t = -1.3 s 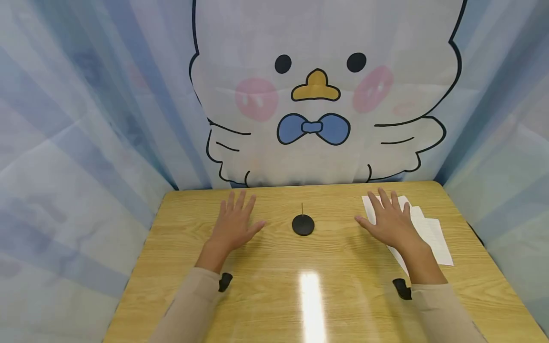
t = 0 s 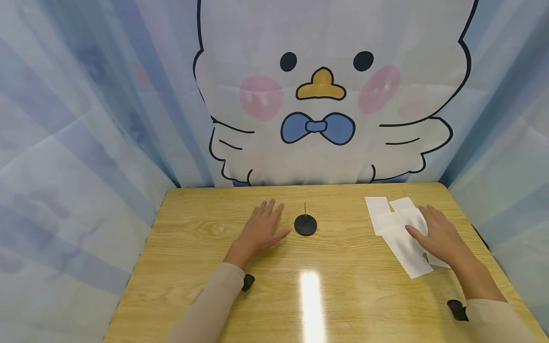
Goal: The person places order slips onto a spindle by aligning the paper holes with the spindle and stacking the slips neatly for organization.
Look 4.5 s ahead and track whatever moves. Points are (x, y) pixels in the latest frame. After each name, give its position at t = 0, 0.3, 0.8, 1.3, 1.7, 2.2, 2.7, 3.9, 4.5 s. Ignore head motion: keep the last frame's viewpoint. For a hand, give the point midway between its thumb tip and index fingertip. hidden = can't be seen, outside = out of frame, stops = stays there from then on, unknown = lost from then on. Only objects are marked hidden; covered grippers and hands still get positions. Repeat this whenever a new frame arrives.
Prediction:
white paper order slip: (436, 260) (436, 260) (436, 260) (436, 260) (434, 241) (437, 242) (436, 241) (434, 234) (421, 227)
left hand: (288, 215) (294, 218) (297, 220) (304, 220) stops
right hand: (412, 215) (424, 218) (438, 224) (441, 236) (442, 237) (442, 241) (441, 240) (444, 230) (427, 220)

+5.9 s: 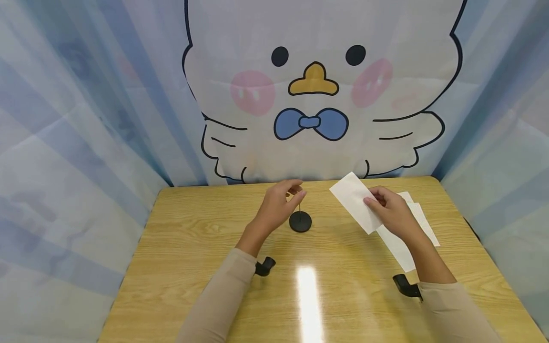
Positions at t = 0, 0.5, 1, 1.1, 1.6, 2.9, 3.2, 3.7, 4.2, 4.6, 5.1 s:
white paper order slip: (359, 202) (339, 202) (329, 201) (327, 201) (324, 201) (322, 203) stops
right hand: (364, 196) (345, 196) (334, 194) (335, 193) (336, 200) (336, 200) (336, 201) (336, 202) (337, 204) (335, 208) (334, 210)

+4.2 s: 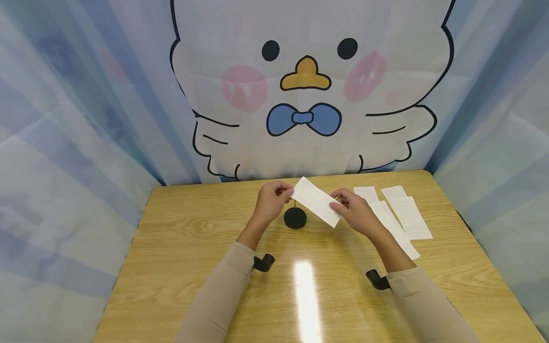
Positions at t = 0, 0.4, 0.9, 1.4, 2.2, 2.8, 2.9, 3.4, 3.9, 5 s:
white paper order slip: (317, 202) (316, 203) (315, 204) (315, 205) (316, 212) (315, 218) (315, 219) (314, 224) (314, 229) (313, 231)
left hand: (295, 190) (295, 190) (295, 190) (296, 191) (296, 200) (296, 204) (297, 204) (297, 207) stops
right hand: (331, 200) (329, 204) (328, 206) (327, 207) (330, 214) (331, 221) (331, 222) (329, 230) (329, 235) (336, 233)

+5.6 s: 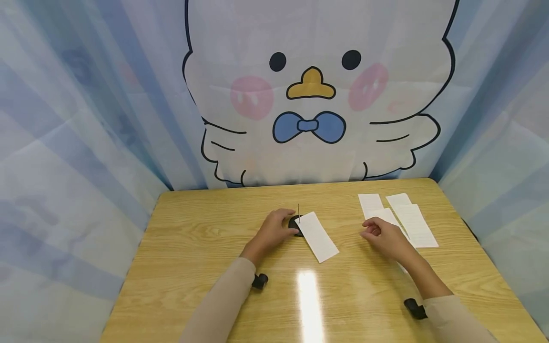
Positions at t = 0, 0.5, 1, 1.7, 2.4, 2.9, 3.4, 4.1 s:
white paper order slip: (416, 226) (416, 226) (416, 226) (416, 226) (412, 224) (411, 225) (415, 221) (409, 215)
right hand: (362, 229) (386, 221) (406, 218) (425, 227) (426, 234) (430, 231) (432, 227) (427, 220)

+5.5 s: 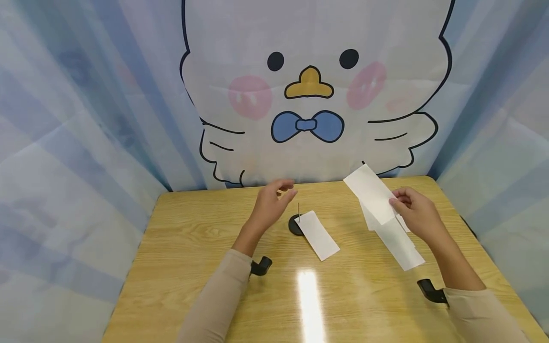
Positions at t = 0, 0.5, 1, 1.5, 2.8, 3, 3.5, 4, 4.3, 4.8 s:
white paper order slip: (373, 193) (348, 192) (328, 199) (323, 203) (319, 212) (320, 212) (319, 214) stops
right hand: (390, 198) (366, 195) (346, 201) (341, 206) (336, 215) (335, 215) (333, 218) (331, 221) stops

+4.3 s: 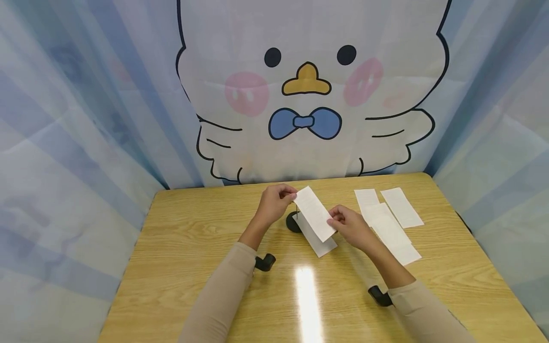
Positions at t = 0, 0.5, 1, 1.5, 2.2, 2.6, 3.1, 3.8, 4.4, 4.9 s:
white paper order slip: (315, 213) (313, 214) (315, 220) (315, 226) (314, 232) stops
left hand: (298, 194) (298, 194) (297, 200) (298, 206) (299, 213) (299, 214) (297, 213) (297, 217) stops
right hand: (329, 219) (327, 219) (330, 225) (329, 231) (330, 236) (329, 237) (335, 235) (362, 220) (393, 205) (412, 204)

